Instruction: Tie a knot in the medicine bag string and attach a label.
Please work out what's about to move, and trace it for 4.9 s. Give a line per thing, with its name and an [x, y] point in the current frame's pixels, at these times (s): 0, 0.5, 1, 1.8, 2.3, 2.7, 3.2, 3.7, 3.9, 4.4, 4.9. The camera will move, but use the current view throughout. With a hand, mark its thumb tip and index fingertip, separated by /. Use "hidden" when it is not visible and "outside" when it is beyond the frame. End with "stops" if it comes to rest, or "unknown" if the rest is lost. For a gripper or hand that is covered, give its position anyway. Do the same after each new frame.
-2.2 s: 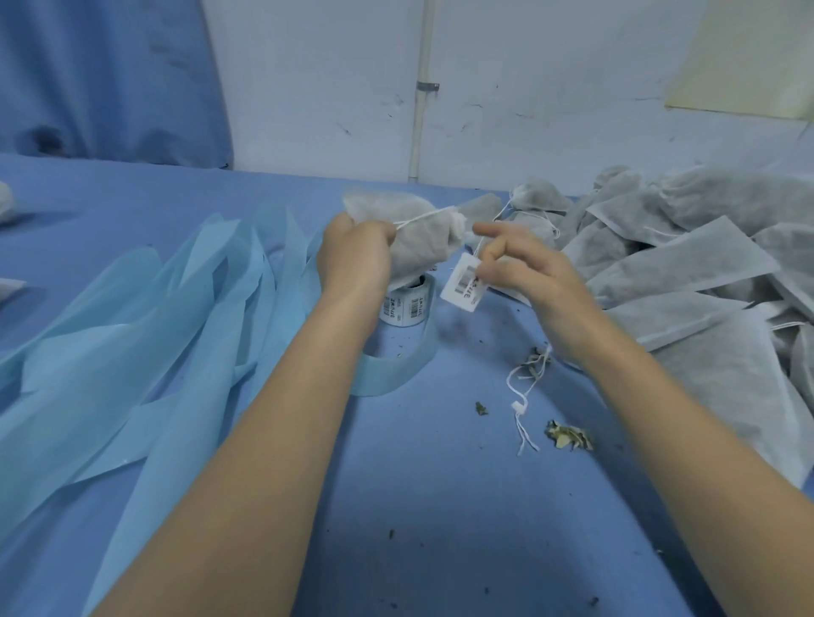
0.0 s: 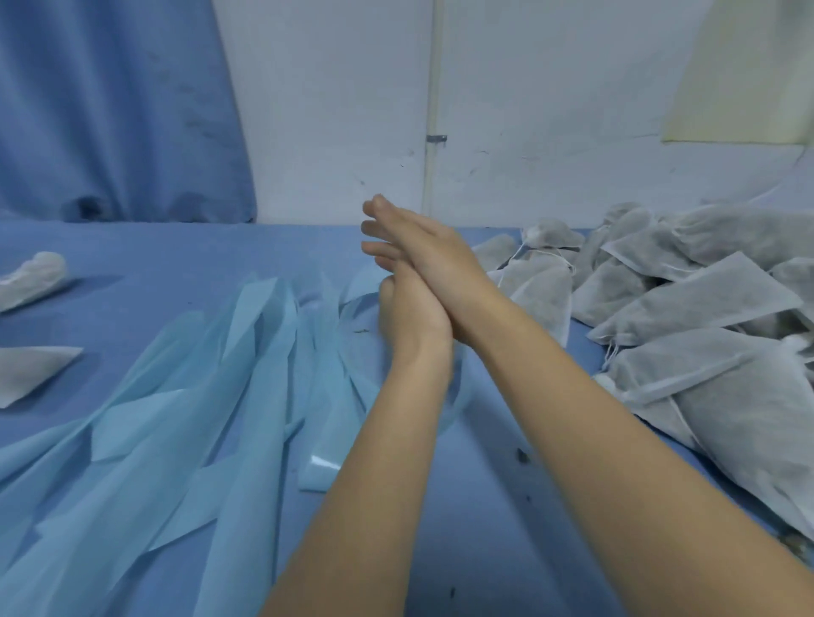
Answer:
white drawstring medicine bag: [674, 366] [643, 334] [622, 313] [642, 372] [621, 372] [559, 392] [566, 392] [566, 425] [550, 411] [557, 423] [560, 418]
right hand: [365, 203]/[351, 211] [588, 293]/[587, 285] [650, 290]/[652, 289] [621, 320]/[603, 335] [628, 329]/[627, 321] [652, 314]/[646, 362] [684, 345]/[666, 310] [625, 346]/[614, 299] [625, 357]/[602, 299] [612, 383]/[576, 330] [604, 353]/[607, 352]

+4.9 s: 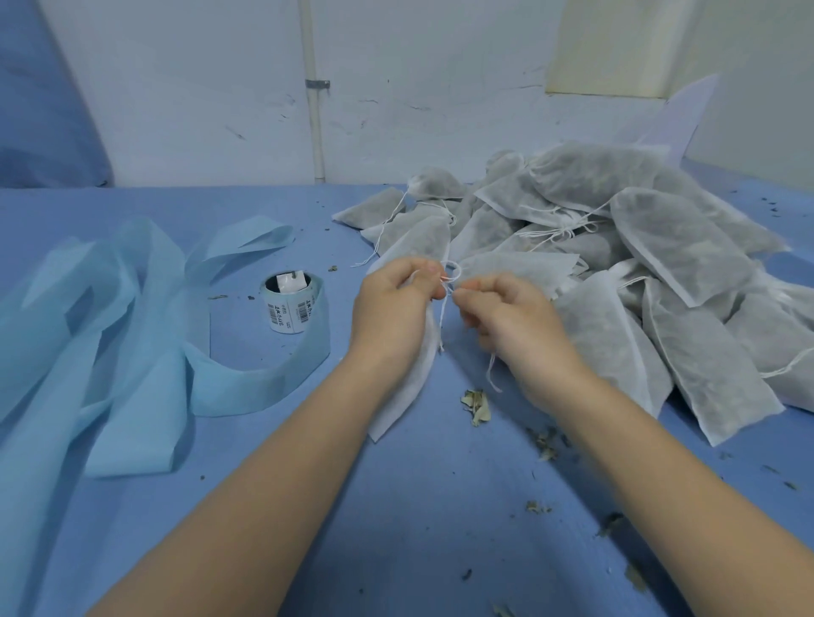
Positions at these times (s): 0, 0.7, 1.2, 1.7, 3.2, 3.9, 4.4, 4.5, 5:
white drawstring medicine bag: [412, 363] [385, 352] [373, 354] [375, 355] [506, 325] [469, 296] [438, 285] [417, 270] [255, 229]
left hand: [432, 266]/[453, 272] [449, 263]/[453, 275] [447, 272]/[459, 256] [455, 271]/[449, 281] [482, 267]/[453, 300] [451, 256]/[456, 258] [446, 276]/[441, 267] [422, 260]/[421, 252] [247, 221]/[240, 213]
right hand: [454, 293]/[455, 291] [456, 283]/[455, 288] [470, 282]/[465, 286] [468, 277]/[474, 290] [551, 212]/[556, 218] [499, 246]/[500, 250] [460, 258]/[459, 265] [450, 236]/[452, 232] [295, 315]/[311, 274]

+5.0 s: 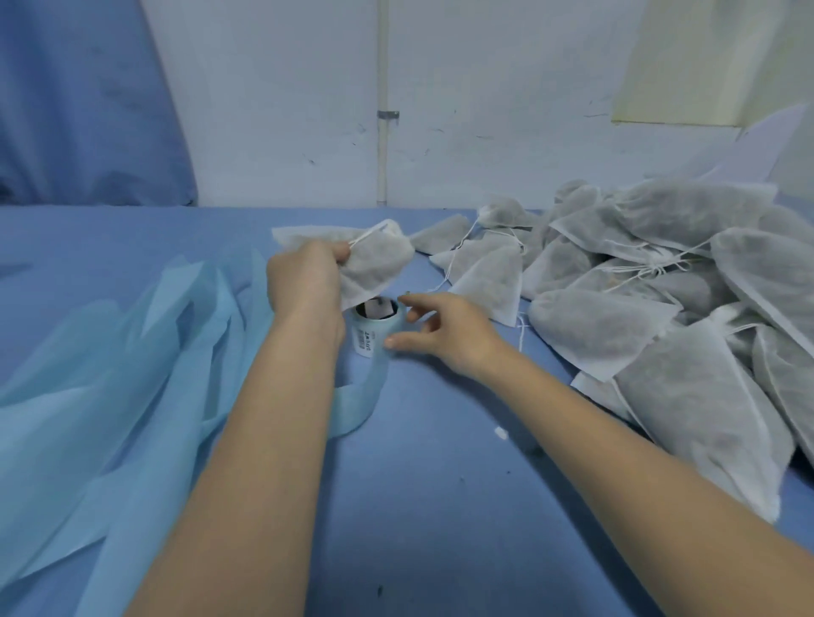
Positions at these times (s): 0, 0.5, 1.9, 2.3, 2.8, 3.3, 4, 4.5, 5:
white drawstring medicine bag: [356, 258] [387, 269] [402, 280] [402, 277] [474, 280] [486, 273] [444, 263] outside hidden
white drawstring medicine bag: [600, 328] [600, 328] [600, 328] [600, 328] [600, 328] [600, 328] [600, 328] [600, 328] [640, 318]
roll of barcode labels: [378, 326] [409, 328] [431, 331] [437, 320] stops
white barcode label: hidden hidden [432, 329] [410, 366] [480, 285] [488, 274] [441, 250] hidden hidden
left hand: [349, 251]/[346, 244] [377, 258]/[365, 251] [383, 267]/[359, 264] [387, 261]/[363, 254] [470, 286]/[468, 248] [489, 305]/[479, 252] [428, 225]/[423, 235] unknown
right hand: [381, 341]/[393, 301] [384, 341]/[403, 315] [421, 330]/[442, 333] [398, 374]/[419, 364] [467, 280]/[486, 272] [484, 253]/[493, 246] [451, 255]/[492, 244] [312, 199]/[286, 218] [510, 297]/[516, 283]

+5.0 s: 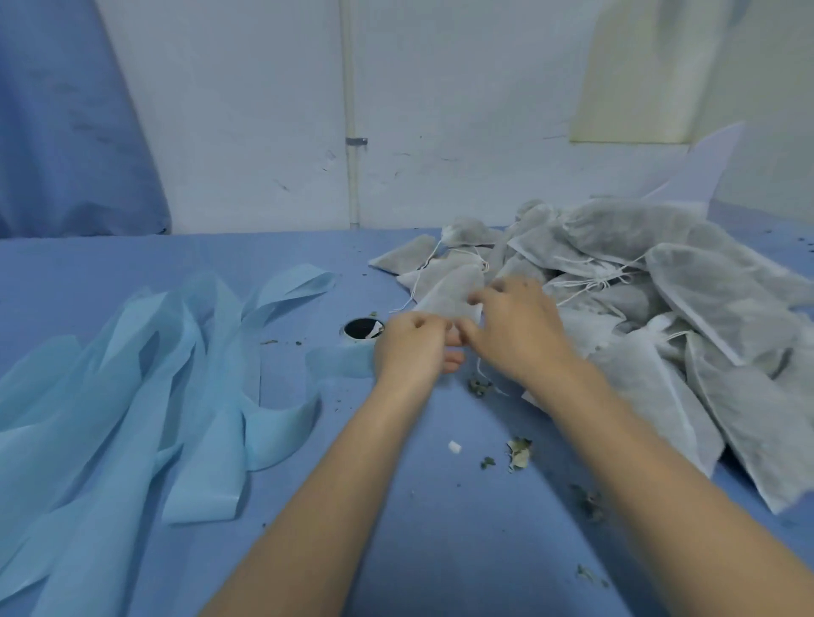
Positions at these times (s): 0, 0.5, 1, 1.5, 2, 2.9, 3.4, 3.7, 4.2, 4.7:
white drawstring medicine bag: [575, 331] [484, 342] [441, 358] [434, 369] [419, 388] [419, 390] [446, 384] [435, 367] [430, 373] [416, 378]
left hand: [442, 322]/[457, 328] [490, 301]/[488, 327] [458, 348]/[459, 337] [472, 346]/[466, 320] [459, 373]/[467, 338] [478, 318]/[486, 353] [490, 309]/[481, 310] [486, 298]/[483, 310] [458, 295]/[473, 316] [488, 306]/[501, 323]
right hand: [463, 315]/[471, 301] [457, 313]/[490, 312] [497, 316]/[483, 275] [490, 315]/[480, 322] [473, 344]/[450, 298] [487, 330]/[488, 344] [522, 317]/[497, 285] [499, 333]/[468, 277] [490, 324]/[493, 312] [491, 307]/[494, 334]

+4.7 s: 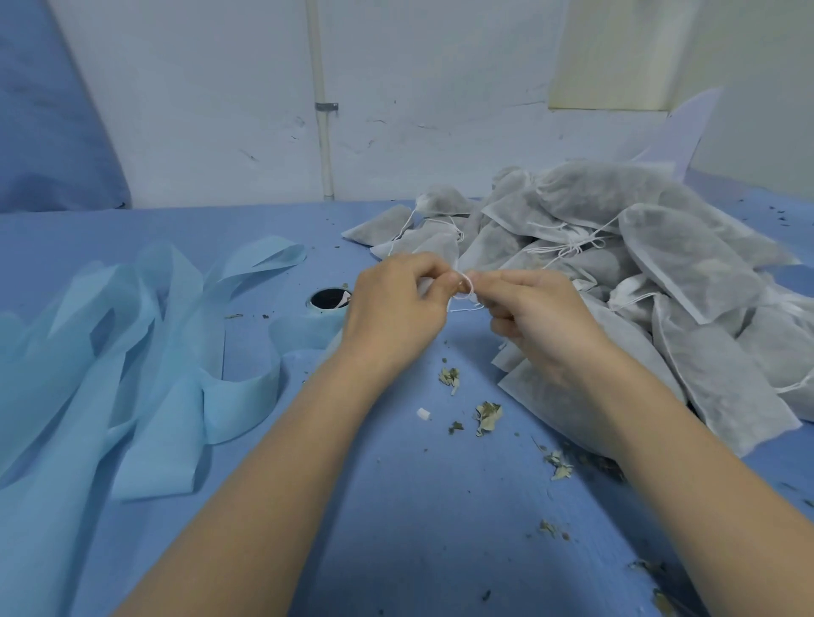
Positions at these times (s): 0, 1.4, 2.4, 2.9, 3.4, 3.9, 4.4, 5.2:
white drawstring medicine bag: [375, 341] [386, 377] [501, 333] [454, 311] [426, 288] [301, 245] [326, 258] [336, 268]
roll of barcode labels: [328, 314] [328, 314] [328, 314] [328, 314] [328, 314] [327, 317] [342, 318] [351, 324]
left hand: [455, 269]/[468, 286] [453, 258]/[456, 263] [489, 303]/[489, 326] [429, 265]/[446, 282] [431, 281]/[434, 288] [292, 241]/[289, 239] [307, 245]/[300, 250] [312, 251]/[294, 261]
right hand: [459, 271]/[463, 298] [460, 262]/[452, 273] [558, 255]/[566, 295] [479, 265]/[475, 267] [452, 263]/[449, 267] [344, 330]/[357, 292] [316, 331]/[332, 295] [366, 324]/[375, 309]

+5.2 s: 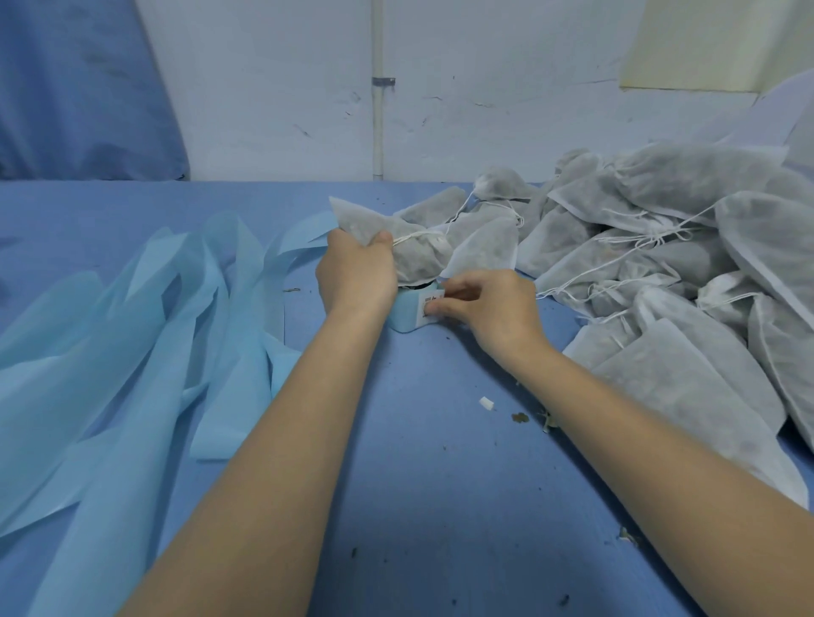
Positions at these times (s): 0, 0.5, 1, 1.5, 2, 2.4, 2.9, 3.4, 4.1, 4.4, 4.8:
white drawstring medicine bag: [398, 247] [402, 246] [403, 244] [453, 243] [465, 250] [478, 270] [477, 246] [8, 118] hidden hidden hidden
white drawstring medicine bag: [693, 401] [693, 401] [693, 401] [693, 401] [693, 401] [693, 401] [693, 401] [693, 401] [719, 414] [704, 407] [566, 310]
white barcode label: [429, 307] [422, 311] [409, 336] [457, 260] [473, 253] [489, 273] [476, 242] hidden hidden hidden hidden
left hand: [376, 228]/[356, 238] [380, 227]/[358, 239] [379, 222]/[364, 229] [466, 249]/[460, 236] [478, 275]/[469, 249] [497, 286]/[485, 268] [456, 214]/[460, 246] [361, 235]/[378, 232] [642, 353]/[623, 364] [626, 337]/[607, 324] [488, 266]/[473, 285]
right hand: [425, 307]/[434, 292] [422, 308]/[442, 318] [395, 350]/[416, 335] [447, 259]/[468, 251] [464, 248]/[487, 209] [475, 234]/[479, 228] [487, 237]/[534, 230] [301, 140]/[325, 128] [550, 244]/[540, 250] [576, 260]/[561, 260] [574, 256]/[556, 294]

